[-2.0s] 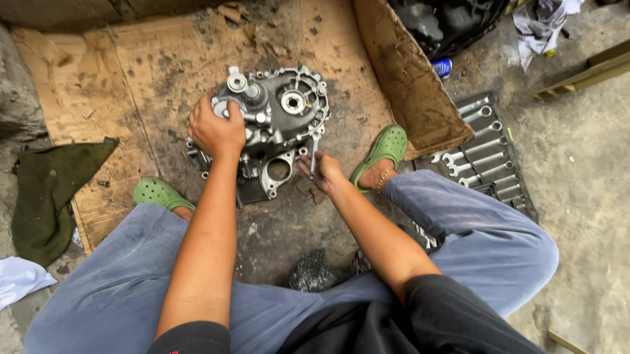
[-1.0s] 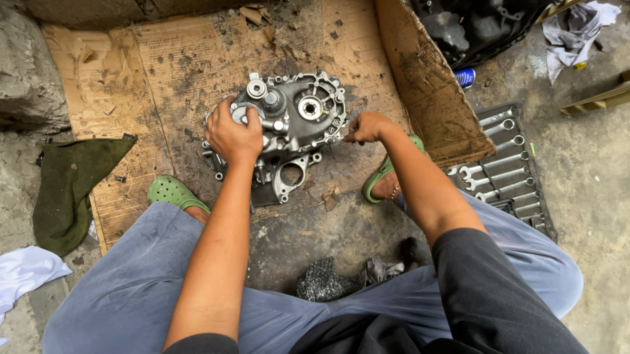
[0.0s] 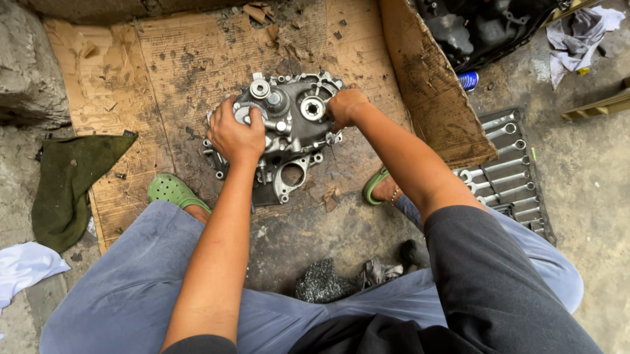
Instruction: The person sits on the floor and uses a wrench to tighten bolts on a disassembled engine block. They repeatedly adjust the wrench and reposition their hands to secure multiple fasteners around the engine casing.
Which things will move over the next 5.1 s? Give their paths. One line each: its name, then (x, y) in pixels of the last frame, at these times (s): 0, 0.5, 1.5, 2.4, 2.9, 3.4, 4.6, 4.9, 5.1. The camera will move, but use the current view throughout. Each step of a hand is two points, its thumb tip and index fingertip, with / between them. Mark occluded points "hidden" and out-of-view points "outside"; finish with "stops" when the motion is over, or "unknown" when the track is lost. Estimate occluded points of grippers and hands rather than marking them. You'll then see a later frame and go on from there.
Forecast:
silver combination wrench: hidden hidden (366, 161) (352, 137) (344, 124) (335, 169) (352, 130) (343, 122) (338, 124)
right hand: (334, 136)/(334, 121) (335, 137)/(339, 125) (364, 146)/(357, 121) (338, 141)/(347, 139) (336, 139)/(344, 129) (331, 141)/(330, 149) (338, 140)/(354, 136) (335, 140)/(344, 127) (334, 140)/(343, 128)

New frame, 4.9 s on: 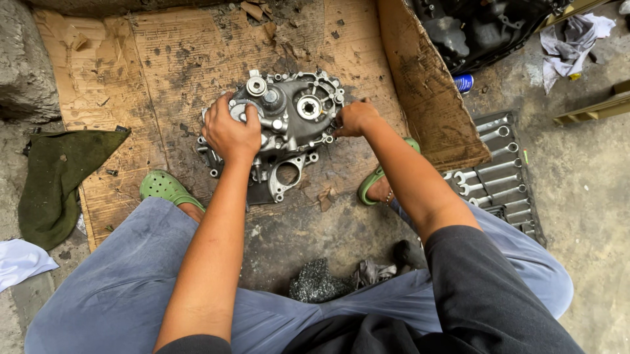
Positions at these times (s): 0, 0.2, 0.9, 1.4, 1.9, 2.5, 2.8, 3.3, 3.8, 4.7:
silver combination wrench: (339, 122) (334, 123) (313, 152) (347, 142) (347, 131) (343, 128) (342, 127) (310, 159) (348, 146) (331, 171)
right hand: (331, 139)/(340, 126) (329, 140)/(339, 128) (321, 127)/(312, 136) (332, 139)/(336, 144) (333, 140)/(343, 142) (332, 143)/(340, 136) (330, 143)/(341, 140) (326, 137)/(316, 142) (334, 143)/(340, 143) (328, 143)/(322, 148)

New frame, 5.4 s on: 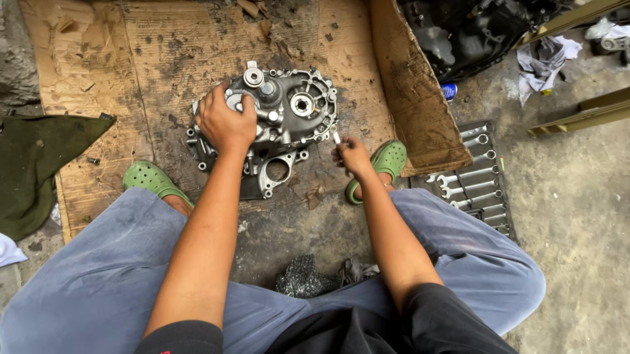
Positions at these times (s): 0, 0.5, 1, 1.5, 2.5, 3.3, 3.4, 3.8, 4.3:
silver combination wrench: (338, 142) (337, 138) (337, 133) (301, 157) (333, 124) (323, 136) (336, 142) (336, 127) (309, 162)
right hand: (335, 138)/(333, 137) (326, 140)/(333, 145) (322, 139)/(334, 144) (316, 133)/(307, 136) (323, 139)/(331, 133) (324, 127)/(321, 134) (324, 131)/(327, 141) (323, 137)/(337, 134) (319, 136)/(312, 149)

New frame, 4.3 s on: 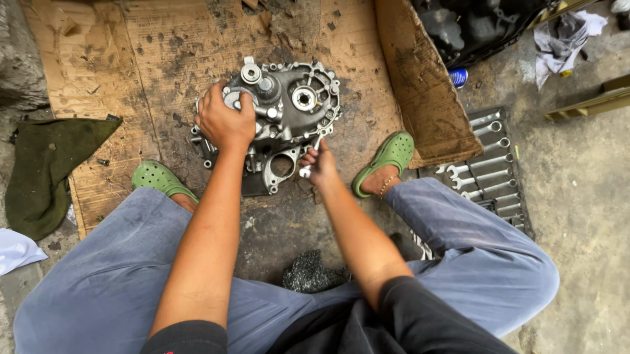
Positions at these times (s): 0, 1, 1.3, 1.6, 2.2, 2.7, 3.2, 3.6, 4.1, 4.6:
silver combination wrench: (312, 156) (335, 117) (338, 154) (310, 148) (338, 124) (340, 134) (324, 126) (340, 126) (338, 120) (311, 143)
right hand: (322, 129)/(314, 143) (324, 132)/(336, 126) (319, 129)/(324, 138) (319, 120)/(313, 129) (326, 133)/(337, 132) (319, 133)/(325, 137) (328, 107)/(321, 116) (327, 132)/(336, 127) (323, 135)/(335, 134) (325, 115)/(314, 121)

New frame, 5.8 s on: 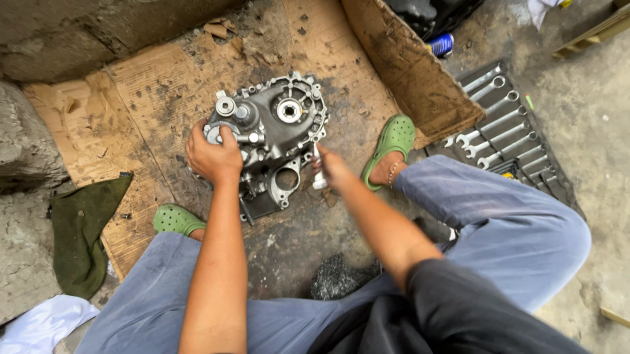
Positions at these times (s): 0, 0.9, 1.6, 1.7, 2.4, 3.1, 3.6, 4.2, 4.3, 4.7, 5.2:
silver combination wrench: (318, 165) (322, 121) (299, 156) (311, 135) (322, 122) (312, 140) (328, 127) (310, 169) (305, 161) (332, 131) (324, 123)
right hand: (313, 133)/(307, 141) (315, 140)/(326, 125) (302, 124)/(297, 132) (302, 120)/(299, 127) (316, 139)/(323, 136) (310, 121)/(307, 126) (319, 139)/(323, 138) (310, 134)/(309, 139) (309, 129)/(302, 136) (315, 135)/(325, 135) (314, 140)/(322, 138)

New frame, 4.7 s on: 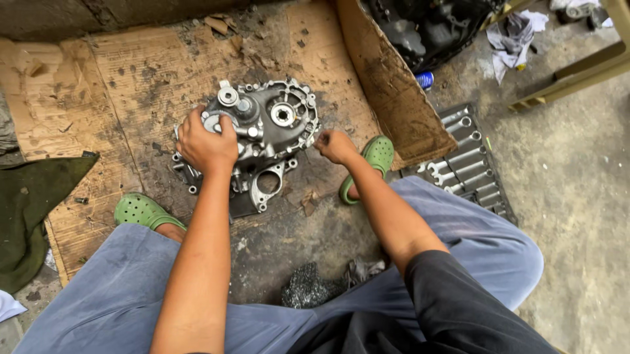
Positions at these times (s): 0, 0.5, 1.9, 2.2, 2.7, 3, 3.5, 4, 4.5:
silver combination wrench: (323, 142) (315, 132) (313, 132) (308, 175) (318, 135) (319, 135) (309, 131) (317, 141) (285, 163)
right hand: (306, 142)/(315, 144) (304, 148)/(311, 146) (304, 148)/(314, 147) (298, 140)/(298, 152) (305, 126)/(306, 134) (307, 144)/(314, 139) (306, 148)/(313, 142) (301, 146)/(306, 149) (298, 136)/(289, 145)

